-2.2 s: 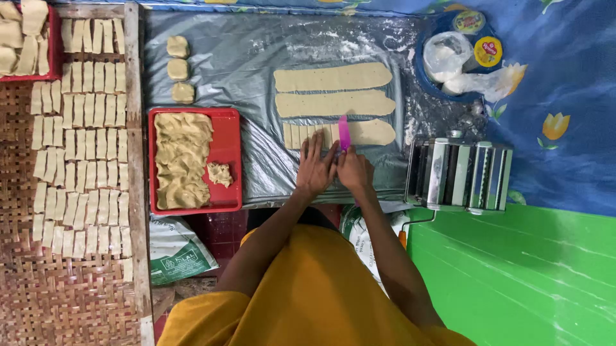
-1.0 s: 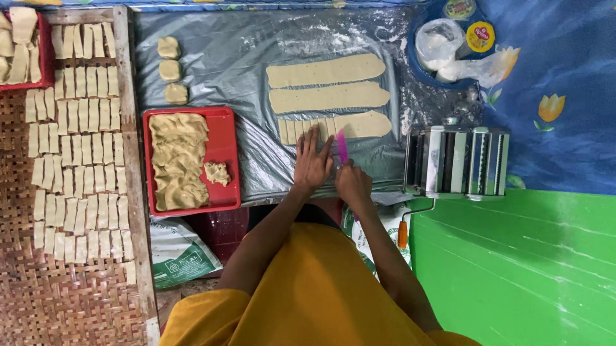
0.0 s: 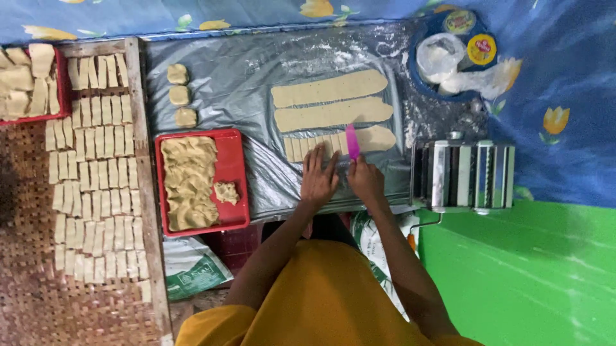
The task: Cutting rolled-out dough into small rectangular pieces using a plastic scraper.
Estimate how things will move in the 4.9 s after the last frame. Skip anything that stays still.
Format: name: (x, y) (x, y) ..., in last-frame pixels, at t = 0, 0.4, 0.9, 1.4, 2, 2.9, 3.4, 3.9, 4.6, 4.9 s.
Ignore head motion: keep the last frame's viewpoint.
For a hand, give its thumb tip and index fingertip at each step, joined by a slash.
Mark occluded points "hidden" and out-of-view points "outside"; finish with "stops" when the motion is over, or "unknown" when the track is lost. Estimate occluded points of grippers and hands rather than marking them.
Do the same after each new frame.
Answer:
pink plastic scraper: (353, 147) (355, 143) (354, 144) (351, 141) (356, 153) (364, 173) (375, 187) (371, 157) (362, 142) (362, 141)
left hand: (337, 173)/(338, 153) (339, 168)/(338, 148) (339, 168)/(337, 148) (334, 169)/(332, 150) (334, 169)/(331, 151) (333, 168)/(335, 152) (353, 157)/(353, 148) (354, 162)/(355, 147) (359, 166)/(358, 147) (359, 165)/(357, 147)
right hand: (354, 161)/(357, 165) (357, 158)/(359, 161) (354, 160)/(357, 161) (349, 159)/(354, 160) (353, 175)/(360, 173) (360, 189)/(366, 191) (373, 201)/(374, 208) (368, 171)/(371, 176) (363, 157)/(367, 158) (362, 156)/(367, 158)

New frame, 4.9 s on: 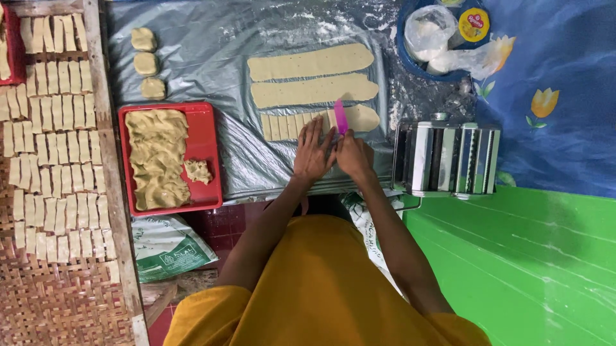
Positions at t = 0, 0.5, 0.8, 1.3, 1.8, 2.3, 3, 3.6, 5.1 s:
pink plastic scraper: (341, 122) (340, 125) (345, 146) (339, 120) (349, 122) (348, 122) (347, 122) (351, 143) (356, 122)
left hand: (336, 147)/(335, 129) (334, 148)/(335, 129) (333, 148)/(333, 129) (331, 148)/(332, 127) (338, 158)/(342, 131) (339, 157)/(342, 132) (339, 156)/(341, 133) (339, 155)/(341, 132) (345, 153)/(349, 135)
right hand: (340, 138)/(345, 140) (338, 147)/(344, 143) (342, 165)/(348, 164) (336, 137)/(343, 139) (348, 138)/(353, 142) (347, 137)/(352, 141) (346, 138)/(351, 141) (349, 159)/(353, 163) (356, 135)/(360, 140)

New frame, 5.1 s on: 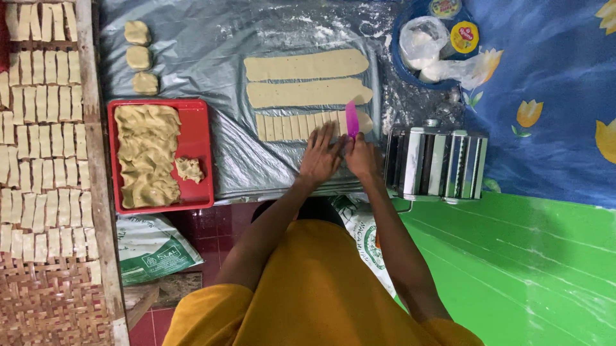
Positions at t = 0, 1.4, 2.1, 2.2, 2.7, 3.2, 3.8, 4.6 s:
pink plastic scraper: (352, 125) (356, 151) (360, 125) (360, 125) (359, 126) (358, 126) (357, 128) (360, 137)
right hand: (353, 138)/(356, 143) (355, 166)/(363, 162) (356, 138)/(363, 143) (357, 139)/(362, 145) (357, 139)/(361, 144) (356, 138)/(360, 143) (353, 145)/(360, 146) (355, 152)/(361, 156)

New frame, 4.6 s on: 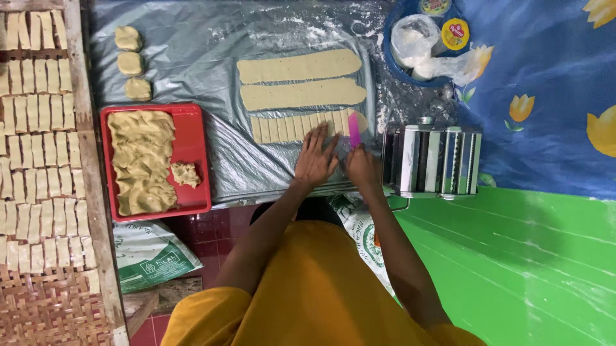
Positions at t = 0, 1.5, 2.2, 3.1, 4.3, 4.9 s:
pink plastic scraper: (354, 135) (361, 125) (359, 133) (378, 186) (320, 170) (276, 155)
rounded dough end scrap: (364, 122) (364, 122) (364, 122) (359, 122) (174, 153) hidden
left hand: (337, 155)/(340, 134) (337, 154)/(338, 135) (336, 152)/(338, 133) (358, 125)/(360, 113) (177, 154)/(173, 152) (194, 161)/(190, 156)
right hand: (350, 150)/(356, 154) (358, 139)/(363, 143) (355, 151)/(360, 154) (375, 202)/(376, 213) (320, 189)/(328, 194) (274, 174)/(286, 181)

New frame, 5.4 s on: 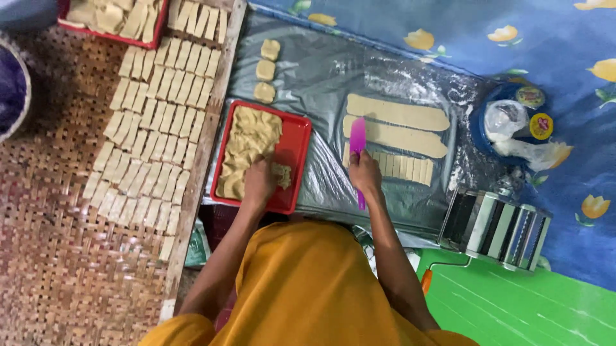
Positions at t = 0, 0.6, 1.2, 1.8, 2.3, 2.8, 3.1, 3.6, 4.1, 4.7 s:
pink plastic scraper: (358, 141) (353, 132) (349, 136) (347, 148) (370, 158) (371, 185) (368, 175) (353, 167) (363, 161) (357, 141)
thin dough trimming: hidden hidden hidden (344, 133) (341, 132) (343, 133) (311, 142) hidden hidden hidden
left hand: (274, 178)/(274, 161) (320, 144)/(326, 137) (334, 145)/(340, 137) (341, 139)/(341, 134) (339, 140)/(339, 129) (341, 139)/(340, 137) (312, 143)/(311, 140) (286, 176)/(288, 175) (289, 187)/(284, 183) (308, 156)/(311, 151)
right hand: (354, 152)/(357, 160) (347, 146)/(349, 153) (340, 159)/(348, 155) (335, 170)/(345, 171) (363, 178)/(360, 186) (370, 196)/(367, 206) (365, 189)/(365, 195) (352, 183)/(355, 189) (357, 176)/(359, 183) (349, 157)/(350, 163)

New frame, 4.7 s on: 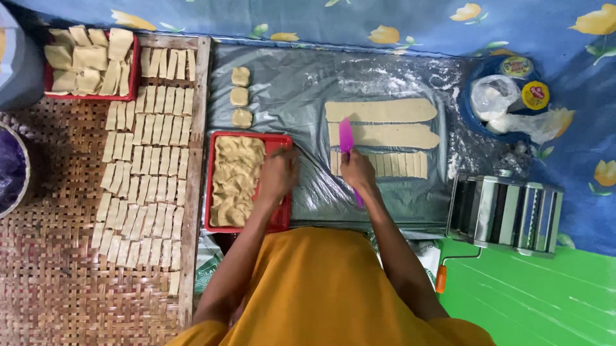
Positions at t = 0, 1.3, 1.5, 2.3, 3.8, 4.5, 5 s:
pink plastic scraper: (346, 140) (341, 139) (341, 139) (340, 152) (346, 138) (344, 139) (344, 154)
left hand: (297, 164)/(300, 158) (331, 146)/(334, 134) (331, 146)/(334, 134) (331, 145)/(334, 134) (337, 158)/(338, 138) stops
right hand: (340, 157)/(344, 163) (338, 154)/(342, 158) (336, 156)/(341, 160) (334, 176)/(340, 174) (343, 154)/(348, 160) (336, 158)/(344, 159) (340, 175)/(346, 176)

